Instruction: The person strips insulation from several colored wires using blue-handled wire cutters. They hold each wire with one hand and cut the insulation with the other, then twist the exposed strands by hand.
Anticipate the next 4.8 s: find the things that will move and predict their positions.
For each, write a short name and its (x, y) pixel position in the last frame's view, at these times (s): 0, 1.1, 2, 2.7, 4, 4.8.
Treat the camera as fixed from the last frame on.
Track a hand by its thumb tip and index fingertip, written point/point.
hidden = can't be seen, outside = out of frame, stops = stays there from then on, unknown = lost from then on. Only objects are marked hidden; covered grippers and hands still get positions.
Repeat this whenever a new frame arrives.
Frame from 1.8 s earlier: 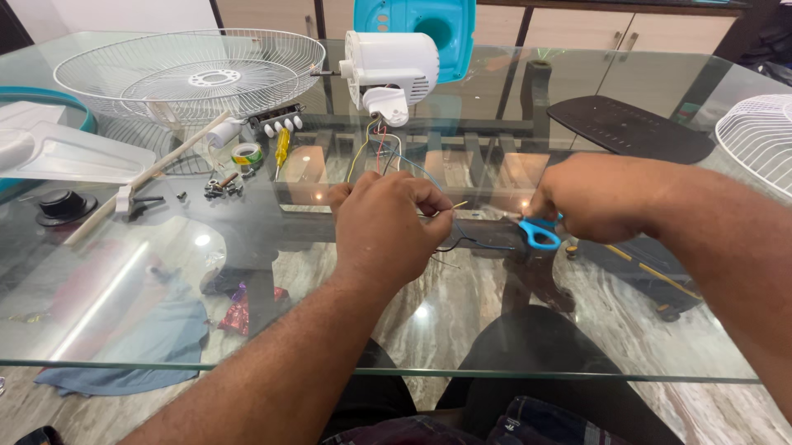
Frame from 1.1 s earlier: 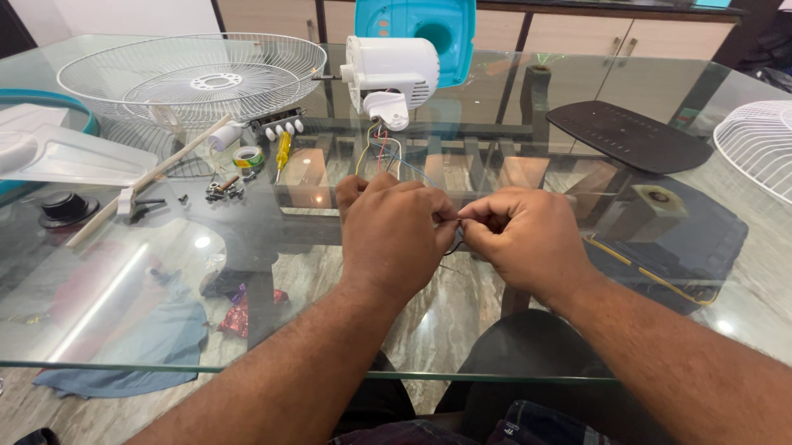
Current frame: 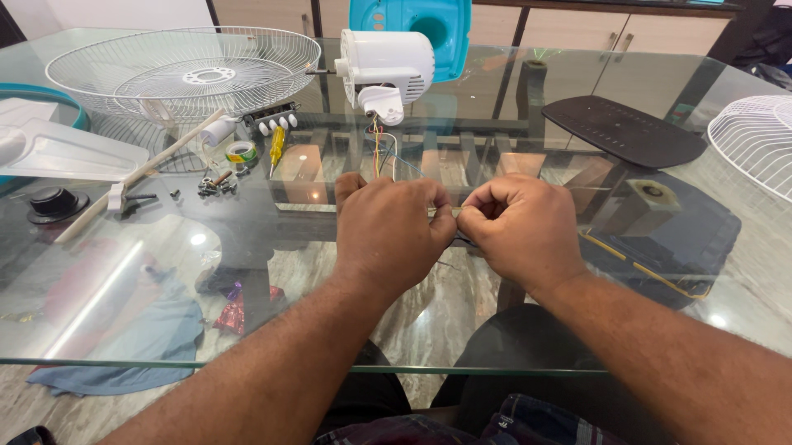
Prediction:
blue-handled scissors: hidden (517, 217) (511, 203) (472, 204) (466, 222) (473, 225)
left hand: (444, 212)/(438, 217) (445, 194)/(437, 199) (440, 193)/(434, 198) (458, 200)/(448, 202) (439, 195)/(436, 192) (446, 190)/(441, 195)
right hand: (467, 213)/(471, 212) (527, 223)/(523, 213) (515, 213)/(498, 206) (467, 210)/(454, 213) (467, 234)/(471, 252) (466, 247)/(469, 251)

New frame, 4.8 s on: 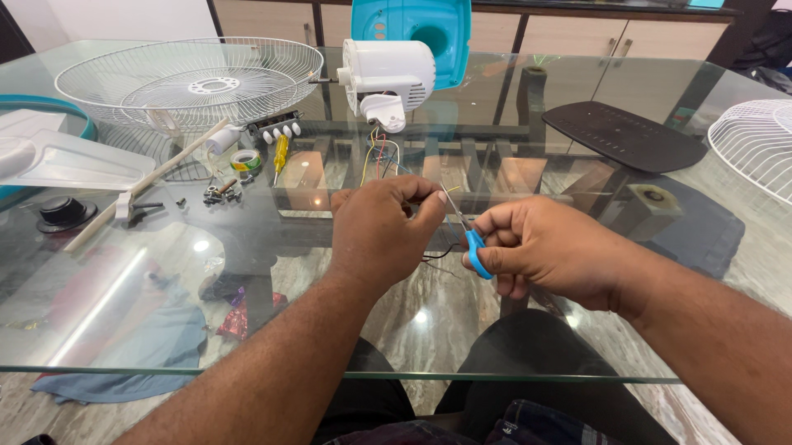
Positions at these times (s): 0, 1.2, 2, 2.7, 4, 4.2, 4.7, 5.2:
yellow wire: (365, 171) (366, 170) (347, 167) stops

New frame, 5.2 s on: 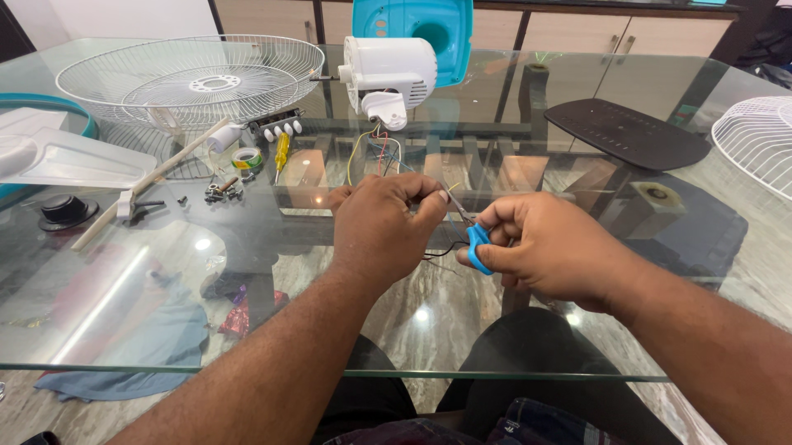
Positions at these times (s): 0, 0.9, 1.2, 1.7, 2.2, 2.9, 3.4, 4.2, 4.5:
blue-handled scissors: (473, 229) (530, 219) (515, 224) (504, 215) (504, 215) (504, 215) (504, 215) (510, 218) (514, 210)
yellow wire: (348, 169) (346, 172) (345, 174) (351, 170) (363, 169) (377, 169) (352, 174) (346, 175) (345, 174)
left hand: (445, 196)/(444, 205) (437, 199)/(434, 216) (442, 207)/(438, 218) (451, 209)/(445, 215) (455, 215)/(445, 225) (443, 208)/(436, 213) (445, 203)/(445, 207) (432, 191)/(430, 205) (434, 194)/(428, 205)
right hand: (459, 253)/(474, 253) (538, 236)/(535, 223) (541, 229)/(525, 232) (467, 210)/(462, 197) (460, 215)/(462, 214) (469, 208)/(472, 211) (481, 206)/(481, 174) (527, 237)/(522, 218) (522, 219)/(516, 194)

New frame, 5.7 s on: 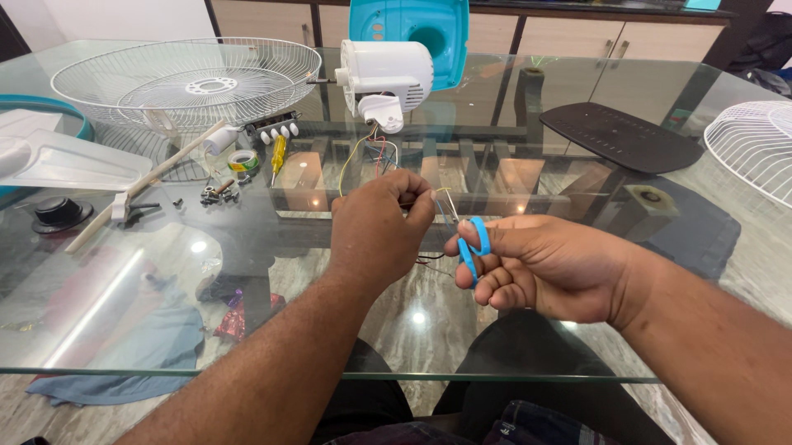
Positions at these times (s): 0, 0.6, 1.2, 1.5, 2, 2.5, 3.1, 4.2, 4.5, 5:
right hand: (476, 221)/(457, 250) (466, 247)/(460, 255) (462, 250)/(458, 258) (460, 253)/(464, 261) (448, 253)/(463, 265) (448, 261)/(463, 263) (462, 258)/(482, 238) (459, 260)/(481, 250) stops

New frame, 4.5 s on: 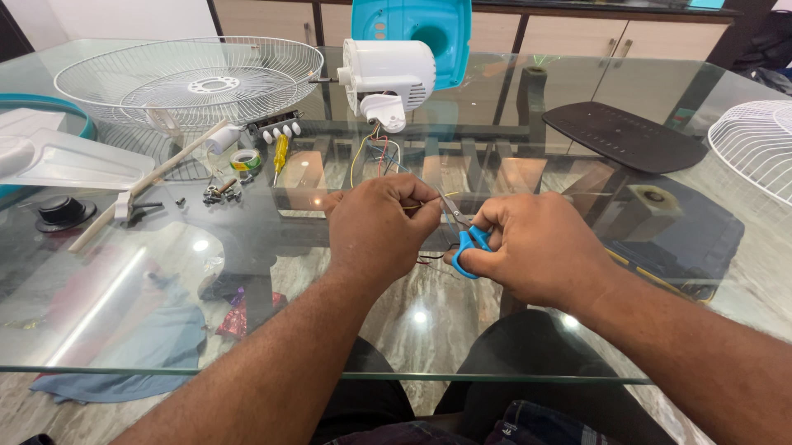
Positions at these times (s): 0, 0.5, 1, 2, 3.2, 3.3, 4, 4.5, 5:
blue-handled scissors: (465, 232) (465, 233) (497, 220) (506, 224) (488, 208) (488, 208) (492, 208) (508, 213) (538, 180)
yellow wire: (351, 173) (351, 174) (353, 180) (342, 190) (349, 177) (346, 177) (337, 195) stops
blue wire: hidden hidden hidden hidden hidden hidden (419, 175) (438, 181) (462, 237)
left hand: (438, 207)/(432, 212) (440, 209)/(434, 211) (443, 209)/(436, 212) (437, 222)/(441, 209) (452, 228)/(450, 231) (449, 219)/(448, 224) (406, 180)/(400, 180) (433, 191)/(429, 191) (435, 222)/(446, 199)
right hand: (458, 260)/(482, 253) (455, 262)/(483, 252) (483, 234)/(517, 206) (523, 240)/(513, 223) (483, 234)/(491, 235) (494, 217)/(498, 218) (503, 221)/(507, 211) (521, 225)/(517, 203) (545, 199)/(535, 181)

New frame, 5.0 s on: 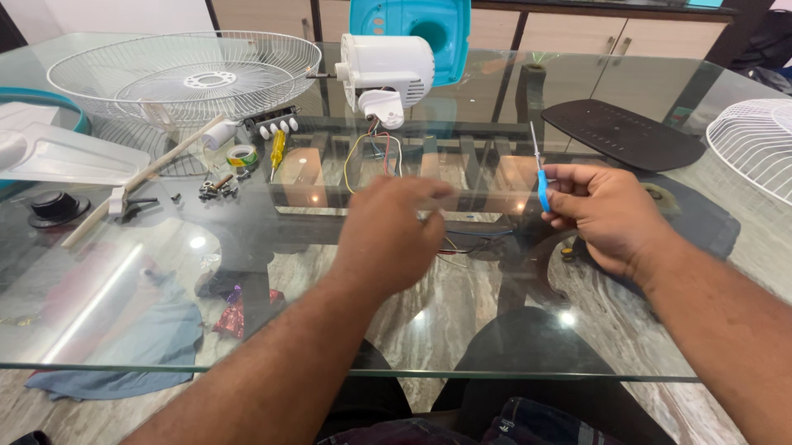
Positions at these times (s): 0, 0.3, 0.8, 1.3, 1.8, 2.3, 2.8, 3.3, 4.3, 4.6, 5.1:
blue-handled scissors: (541, 176) (564, 182) (536, 194) (506, 199) (469, 225) (455, 226) (460, 221) (464, 224) (477, 216) (474, 218) (470, 223)
blue wire: (464, 232) (477, 240) (435, 188) (444, 185) (442, 177) (441, 179) (448, 179) (449, 180) stops
left hand: (437, 216)/(448, 194) (468, 253)/(474, 239) (421, 193)/(420, 196) (435, 187)/(431, 195) (433, 185)/(430, 185) (435, 189)/(430, 186) (442, 191)/(439, 185) (440, 187)/(440, 185) (447, 193)/(444, 193) stops
right hand: (548, 195)/(538, 177) (546, 198)/(543, 181) (524, 218)/(520, 201) (500, 225)/(485, 201) (463, 218)/(458, 250) (450, 232)/(450, 263) (450, 241)/(456, 259) (447, 252)/(455, 262) (470, 248)/(495, 242) (464, 248)/(489, 240) (455, 255)/(487, 255)

